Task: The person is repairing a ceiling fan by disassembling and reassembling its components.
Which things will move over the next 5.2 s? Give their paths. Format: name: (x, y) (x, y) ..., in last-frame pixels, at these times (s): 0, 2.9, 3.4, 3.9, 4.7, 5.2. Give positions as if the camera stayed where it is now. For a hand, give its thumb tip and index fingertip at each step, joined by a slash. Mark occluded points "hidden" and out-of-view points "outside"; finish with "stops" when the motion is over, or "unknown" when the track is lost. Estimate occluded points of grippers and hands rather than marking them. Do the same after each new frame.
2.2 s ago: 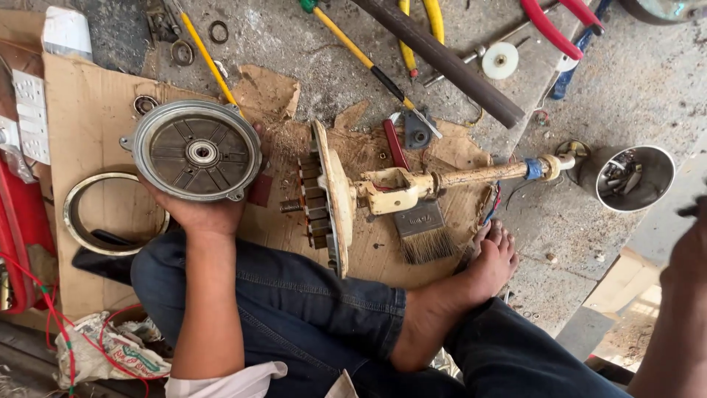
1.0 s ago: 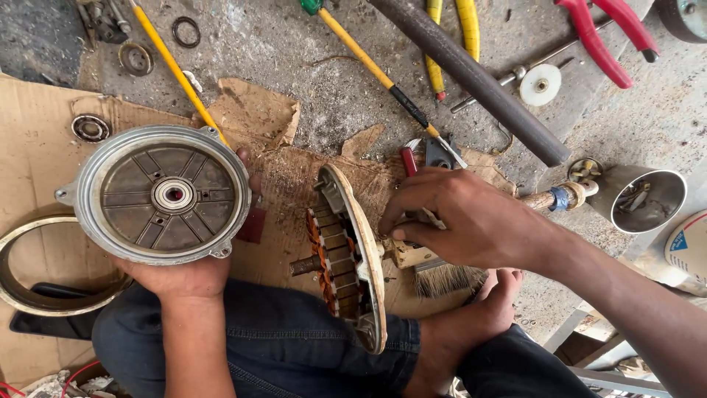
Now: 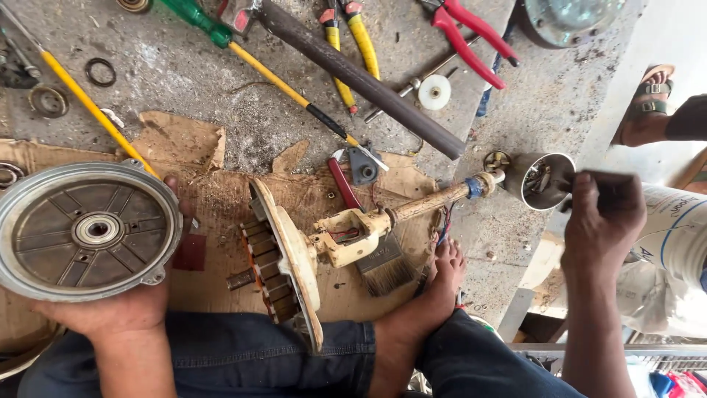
round grey motor cover with bearing: (88, 231) (112, 206) (113, 220) (105, 234) (68, 269) (59, 250)
left hand: (5, 279)/(77, 176) (81, 236)/(94, 173) (48, 253)/(76, 179) (53, 272)/(70, 203) outside/(13, 230) outside/(12, 215)

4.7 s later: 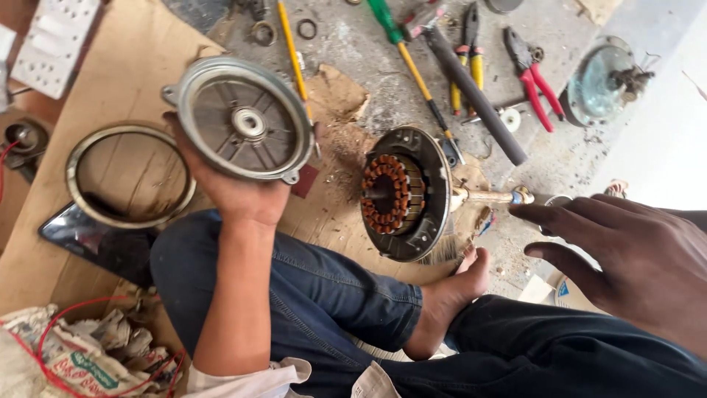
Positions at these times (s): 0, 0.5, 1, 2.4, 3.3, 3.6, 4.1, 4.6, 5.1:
round grey motor cover with bearing: (244, 121) (235, 108) (278, 128) (335, 148) (387, 186) (388, 190) (393, 194) (391, 189) (391, 181)
left hand: (168, 128)/(221, 76) (166, 119)/(225, 66) (214, 121)/(263, 87) (307, 140)/(332, 120) (382, 188)/(372, 136) (384, 194)/(373, 140) (393, 215)/(374, 141) (394, 200)/(370, 137) (402, 188)/(377, 128)
right hand: (536, 252)/(524, 207) (568, 238)/(560, 182) (561, 255)/(544, 191) (560, 264)/(542, 199) (553, 266)/(536, 200) (552, 262)/(536, 197) (550, 246)/(534, 185) (543, 246)/(519, 185) (561, 238)/(548, 184)

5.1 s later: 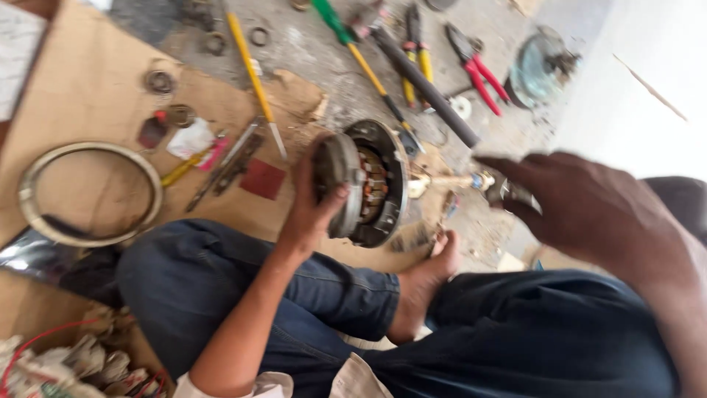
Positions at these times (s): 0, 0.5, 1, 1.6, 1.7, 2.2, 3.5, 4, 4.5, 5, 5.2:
round grey motor cover with bearing: (339, 185) (334, 185) (331, 183) (331, 184) (330, 185) (327, 187) (338, 194) (346, 190) (252, 162) (165, 111) (152, 85)
left hand: (348, 189)/(320, 139) (334, 189)/(320, 139) (322, 186)/(316, 135) (308, 185)/(312, 137) (309, 182)/(312, 137) (311, 184)/(313, 139) (318, 186)/(328, 147) (371, 229)/(325, 145) (205, 168)/(241, 131) (133, 124)/(148, 98) (150, 105)/(146, 84)
right hand: (494, 211)/(476, 164) (515, 188)/(523, 132) (512, 196)/(511, 132) (510, 200)/(513, 134) (510, 200)/(516, 134) (509, 194)/(507, 135) (479, 218)/(475, 166) (479, 218)/(478, 168) (481, 224)/(483, 171) (480, 226)/(480, 176) (475, 225)/(473, 174)

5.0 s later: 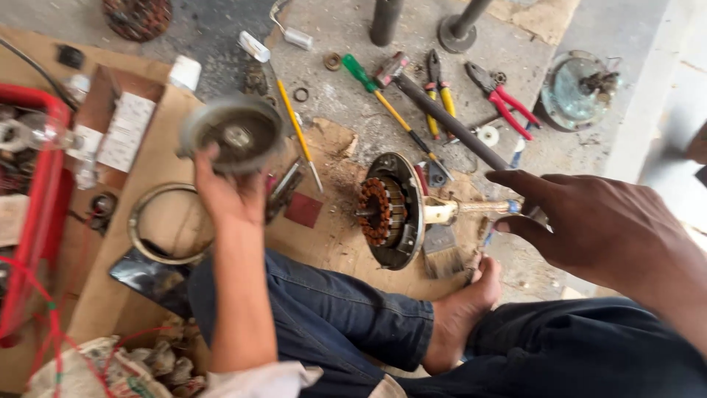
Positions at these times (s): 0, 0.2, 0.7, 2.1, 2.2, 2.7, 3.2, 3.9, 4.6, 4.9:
round grey motor cover with bearing: (233, 136) (221, 117) (187, 117) (235, 126) (234, 126) (248, 121) (273, 131) stops
fan stator assembly with cream housing and rod: (393, 211) (393, 211) (393, 211) (393, 211) (393, 211) (393, 211) (393, 211) (397, 199) (351, 206) (330, 225)
left hand: (209, 147)/(221, 126) (223, 132)/(221, 116) (203, 144)/(196, 124) (236, 136)/(232, 123) (234, 133)/(233, 121) (239, 130)/(232, 116) (261, 156)/(250, 151) (352, 203)/(360, 197) (318, 200)/(348, 181) (314, 193)/(342, 167)
right hand: (509, 230)/(510, 183) (505, 230)/(504, 181) (505, 223)/(499, 175) (451, 183)/(463, 165) (443, 182)/(456, 165) (409, 162)/(431, 177) (476, 182)/(462, 161) (471, 212)/(470, 193) (507, 250)/(498, 217) (509, 243)/(492, 215)

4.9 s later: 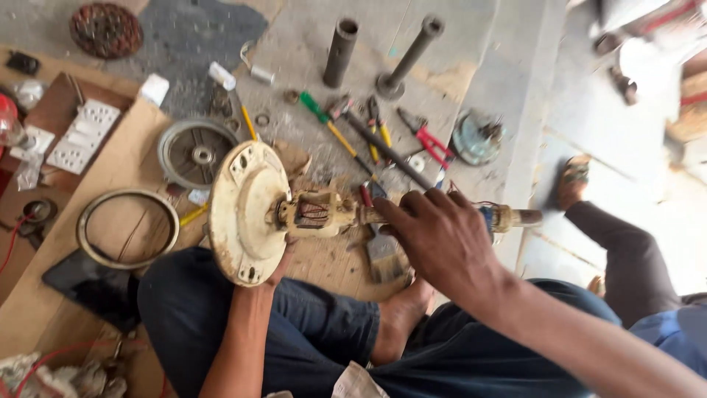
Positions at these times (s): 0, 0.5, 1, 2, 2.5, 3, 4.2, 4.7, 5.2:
fan stator assembly with cream housing and rod: (252, 213) (258, 204) (258, 211) (349, 224) (414, 221) (402, 232) (381, 227) (382, 218) (376, 219)
left hand: (242, 208)/(268, 187) (255, 205)/(275, 191) (245, 209)/(273, 187) (373, 234)/(322, 182) (422, 207)/(372, 157) (369, 214)/(357, 168) (331, 268)/(280, 197) (202, 267)/(169, 229) outside
right hand: (394, 222)/(380, 200) (387, 219)/(384, 195) (447, 241)/(453, 215) (356, 264)/(347, 247) (437, 209)/(428, 188) (466, 208)/(453, 168) (445, 210)/(447, 166) (445, 210)/(449, 166) (433, 212)/(433, 167)

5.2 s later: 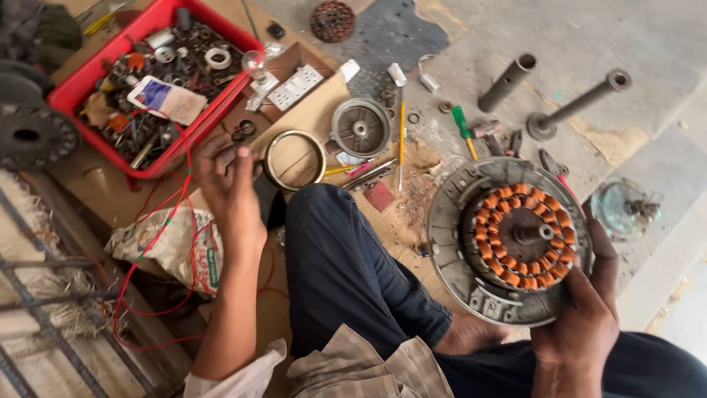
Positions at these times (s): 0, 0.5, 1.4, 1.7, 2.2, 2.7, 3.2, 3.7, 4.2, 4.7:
fan stator assembly with cream housing and rod: (511, 240) (513, 250) (538, 190) (492, 104) (450, 74) (451, 89) stops
metal rotor ring: (294, 160) (303, 162) (307, 153) (331, 141) (402, 161) (349, 136) (396, 176) (408, 181) stops
red sandpaper square: (379, 196) (379, 196) (379, 196) (379, 196) (379, 196) (379, 196) (385, 234) hidden hidden hidden
left hand: (247, 150)/(228, 137) (282, 160)/(269, 145) (304, 142)/(286, 130) (341, 137)/(329, 123) (410, 156)/(402, 140) (346, 128)/(338, 121) (400, 165)/(396, 157) (411, 177)/(409, 166) (415, 175)/(414, 173) (414, 171)/(412, 171)
right hand: (574, 259)/(593, 221) (577, 269)/(594, 229) (587, 205)/(568, 176) (542, 108)/(524, 107) (486, 59)/(472, 68) (455, 131)/(452, 136) (380, 227)/(392, 220) (401, 213)/(399, 202) (395, 225)/(383, 212) (395, 226)/(388, 215)

